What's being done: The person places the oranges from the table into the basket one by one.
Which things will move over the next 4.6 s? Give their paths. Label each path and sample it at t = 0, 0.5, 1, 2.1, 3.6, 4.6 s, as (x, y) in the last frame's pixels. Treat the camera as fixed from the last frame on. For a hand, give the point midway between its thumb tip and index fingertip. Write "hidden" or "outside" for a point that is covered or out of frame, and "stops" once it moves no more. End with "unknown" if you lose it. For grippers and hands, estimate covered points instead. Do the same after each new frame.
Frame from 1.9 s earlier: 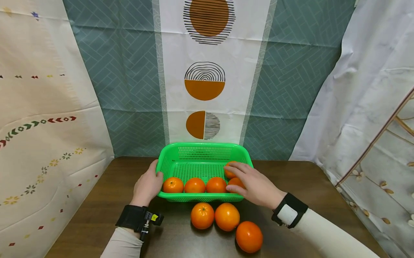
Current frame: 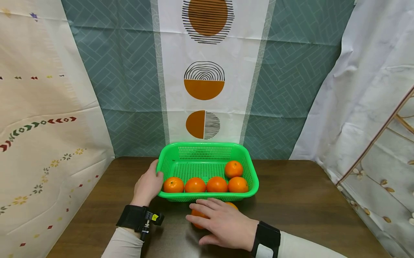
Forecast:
orange: (202, 216) (201, 216) (201, 218) (204, 236) (203, 230) (203, 222)
right hand: (190, 232) (191, 229) (194, 230) (195, 245) (193, 240) (194, 232)

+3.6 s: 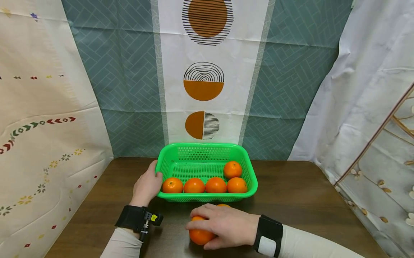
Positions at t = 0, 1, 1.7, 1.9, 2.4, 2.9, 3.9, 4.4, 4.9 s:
orange: (202, 230) (202, 222) (205, 203) (207, 194) (214, 173) (217, 165) (213, 166) (214, 170) (213, 170)
right hand: (192, 239) (193, 232) (195, 211) (197, 202) (206, 177) (209, 167) (205, 167) (205, 171) (205, 171)

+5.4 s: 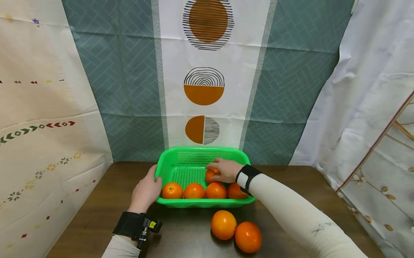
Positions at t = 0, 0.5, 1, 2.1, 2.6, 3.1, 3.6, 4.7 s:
dark orange: (248, 237) (248, 237) (248, 237) (248, 237) (248, 237) (248, 237) (247, 238) (238, 203)
right hand: (206, 174) (207, 176) (209, 174) (230, 221) (234, 233) (234, 234) (236, 236) (227, 205)

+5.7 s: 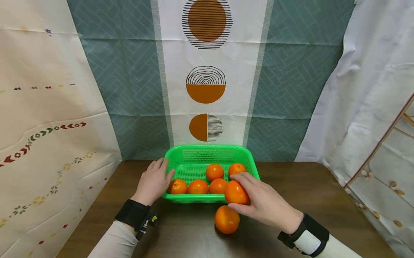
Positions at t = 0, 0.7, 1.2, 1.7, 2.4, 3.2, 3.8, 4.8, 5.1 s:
left hand: (168, 166) (171, 172) (174, 169) (169, 171) (166, 176) (163, 175) (177, 179) (178, 194) (178, 198)

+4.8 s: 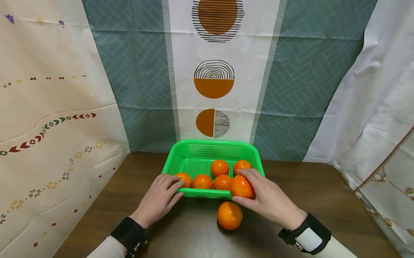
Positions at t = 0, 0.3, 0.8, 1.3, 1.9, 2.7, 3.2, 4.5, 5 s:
dark orange: (243, 188) (243, 187) (242, 186) (245, 187) (241, 178) (235, 155) (230, 155) (227, 159) (227, 159)
right hand: (232, 187) (233, 186) (233, 186) (235, 186) (232, 178) (228, 155) (222, 154) (218, 197) (216, 220)

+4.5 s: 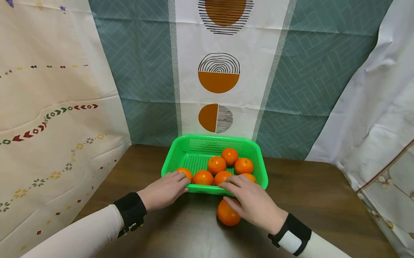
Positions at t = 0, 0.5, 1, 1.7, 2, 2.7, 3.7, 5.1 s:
light orange: (229, 212) (227, 213) (228, 220) (232, 189) (231, 177) (223, 160) (207, 156) (196, 165)
left hand: (186, 191) (186, 191) (186, 191) (186, 191) (186, 192) (186, 192) (178, 188) (178, 189)
right hand: (220, 194) (217, 217) (216, 225) (221, 191) (220, 178) (214, 160) (198, 156) (188, 165)

